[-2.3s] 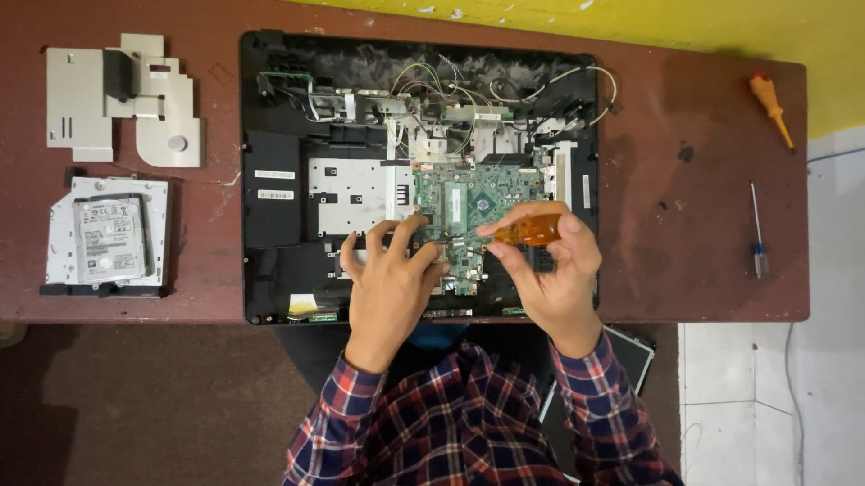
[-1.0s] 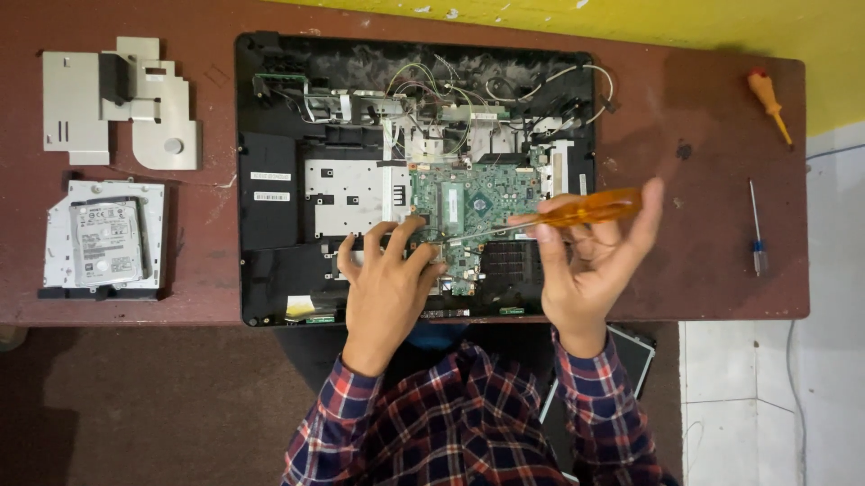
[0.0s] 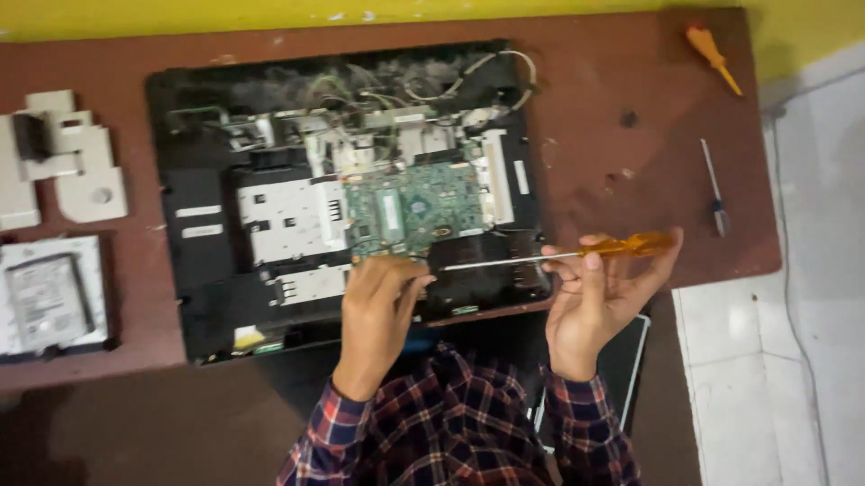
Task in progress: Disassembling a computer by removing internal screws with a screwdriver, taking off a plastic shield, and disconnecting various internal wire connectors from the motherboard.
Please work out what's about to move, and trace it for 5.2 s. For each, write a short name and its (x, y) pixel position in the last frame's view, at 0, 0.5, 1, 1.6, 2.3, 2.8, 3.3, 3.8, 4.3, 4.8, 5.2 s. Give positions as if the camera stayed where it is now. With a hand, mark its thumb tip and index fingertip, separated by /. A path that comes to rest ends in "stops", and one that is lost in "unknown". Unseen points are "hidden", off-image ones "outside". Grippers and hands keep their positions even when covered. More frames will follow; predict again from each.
long screwdriver with translucent orange handle: (568, 255) (703, 217) (699, 221) (692, 225) (706, 225) (679, 207) (594, 217) (564, 212) stops
left hand: (429, 277)/(425, 272) (520, 243)/(529, 247) (592, 184)/(607, 170) (599, 189)/(614, 171) (610, 193)/(614, 173) (429, 282)/(411, 270) (384, 278)/(352, 254) (348, 274)/(312, 243) (325, 265)/(317, 242) (320, 263)/(315, 243) (318, 266)/(314, 243)
right hand: (596, 254)/(678, 234) (736, 237)/(756, 258) (729, 240)/(769, 267) (725, 245)/(771, 273) (738, 241)/(771, 269) (709, 224)/(738, 246) (596, 237)/(628, 266) (589, 236)/(610, 233) (388, 273)/(376, 252) stops

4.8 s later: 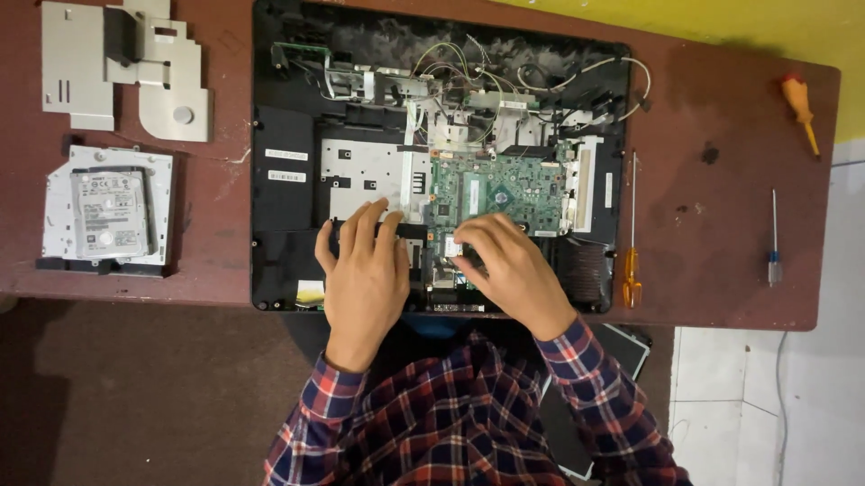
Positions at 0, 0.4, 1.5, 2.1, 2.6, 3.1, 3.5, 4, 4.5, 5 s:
small wireless card with white label: (453, 246) (460, 245) (207, 175) stops
left hand: (398, 239)/(398, 217) (395, 241)/(398, 218) (406, 287)/(392, 243) (408, 273)/(403, 235) (403, 252)/(403, 220) (486, 270)/(496, 234) (483, 255)/(469, 221) (477, 257)/(460, 223) stops
right hand: (457, 258)/(455, 242) (464, 259)/(464, 239) (210, 195)/(191, 165) (297, 252)/(283, 221) (555, 295)/(560, 290) (560, 308)/(550, 302) (550, 313)/(545, 302) (535, 296)/(542, 283) (489, 255)/(478, 238) (490, 257)/(479, 241)

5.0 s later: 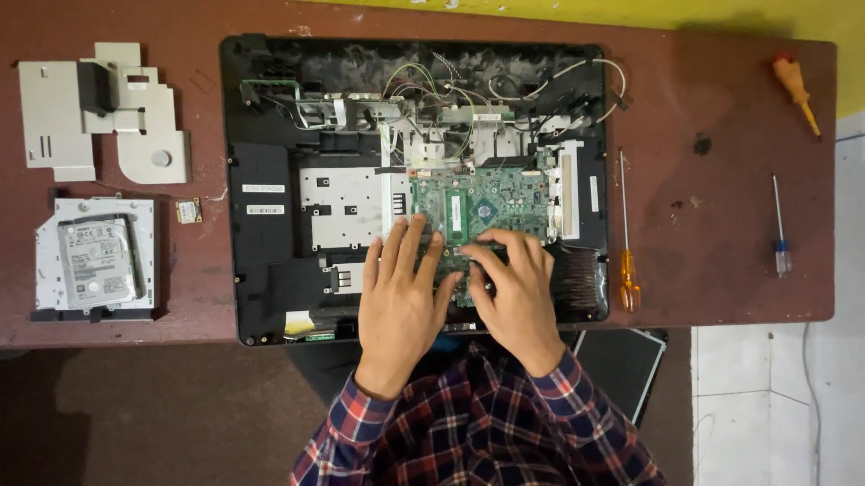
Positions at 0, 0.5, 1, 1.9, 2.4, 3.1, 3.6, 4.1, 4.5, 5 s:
right hand: (477, 271)/(465, 256) (485, 270)/(463, 252) (475, 261)/(460, 238) (470, 247)/(463, 191) (469, 248)/(469, 203) (466, 247)/(467, 206) (469, 190)/(461, 176) (471, 185)/(463, 183) (464, 213)/(457, 190) (462, 216)/(459, 186)

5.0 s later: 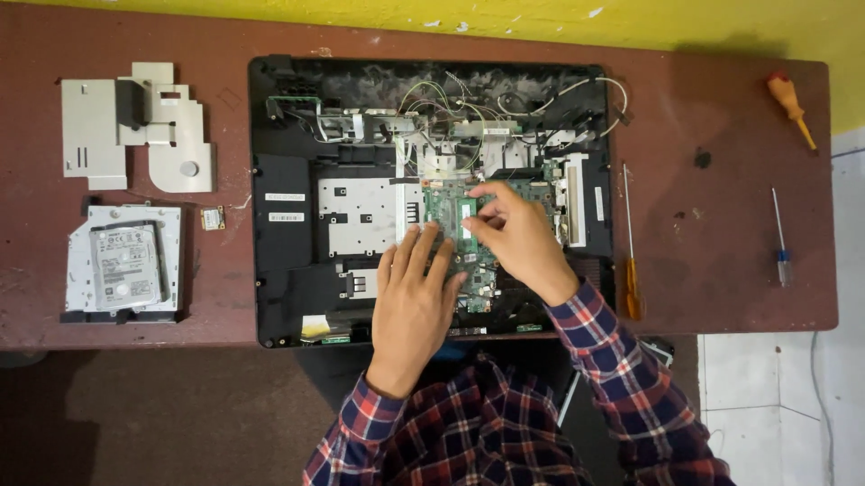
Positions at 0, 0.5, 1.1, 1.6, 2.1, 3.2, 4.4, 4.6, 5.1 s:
green RAM stick: (468, 221) (468, 223) (487, 201) (354, 194) (209, 235) (212, 264) (218, 260) stops
left hand: (467, 273)/(451, 242) (465, 273)/(450, 242) (457, 277)/(442, 265) (456, 285)/(436, 275) (439, 282)/(430, 253) (440, 261)/(440, 255) (458, 279)/(445, 262) (453, 279)/(445, 251) (478, 287)/(465, 244)
right hand: (472, 224)/(470, 195) (471, 223)/(471, 196) (489, 196)/(490, 184) (353, 199)/(350, 183) (199, 242)/(187, 234) (218, 312)/(200, 283) (216, 314)/(187, 275) (259, 317)/(241, 261) (574, 290)/(570, 279)

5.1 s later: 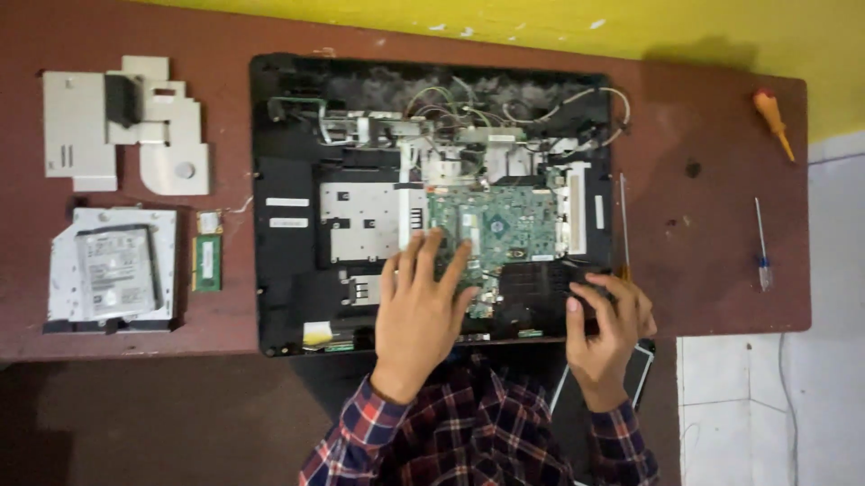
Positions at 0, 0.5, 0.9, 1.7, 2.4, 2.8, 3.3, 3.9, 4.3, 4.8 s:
left hand: (480, 292)/(468, 248) (484, 291)/(469, 248) (512, 290)/(475, 252) (515, 279)/(481, 224) (502, 272)/(478, 225) (490, 281)/(478, 236) (498, 279)/(479, 234) (513, 275)/(478, 236) (510, 274)/(483, 233) (504, 284)/(481, 242)
right hand: (575, 295)/(571, 284) (568, 324)/(570, 303) (568, 337)/(571, 306) (570, 332)/(576, 300) (573, 339)/(575, 303) stops

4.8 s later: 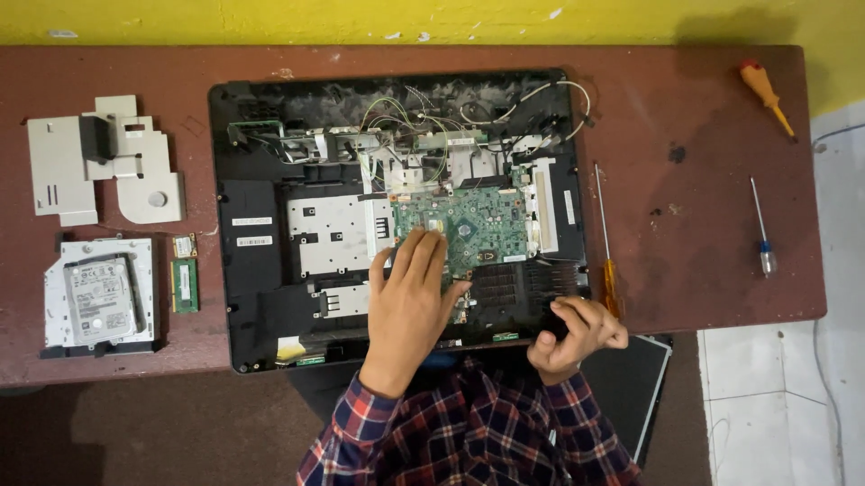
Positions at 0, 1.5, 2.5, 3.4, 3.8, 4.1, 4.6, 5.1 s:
left hand: (469, 286)/(441, 245) (454, 283)/(449, 249) (474, 280)/(483, 256) (468, 268)/(483, 261) (483, 268)/(492, 256) (470, 304)/(479, 266) (466, 312)/(446, 259) (466, 313)/(445, 264)
right hand: (546, 339)/(552, 304) (550, 330)/(550, 305) (545, 339)/(549, 307) (529, 345)/(543, 311) (530, 344)/(541, 311) (542, 337)/(544, 307) (545, 337)/(550, 318) (597, 305)/(606, 294)

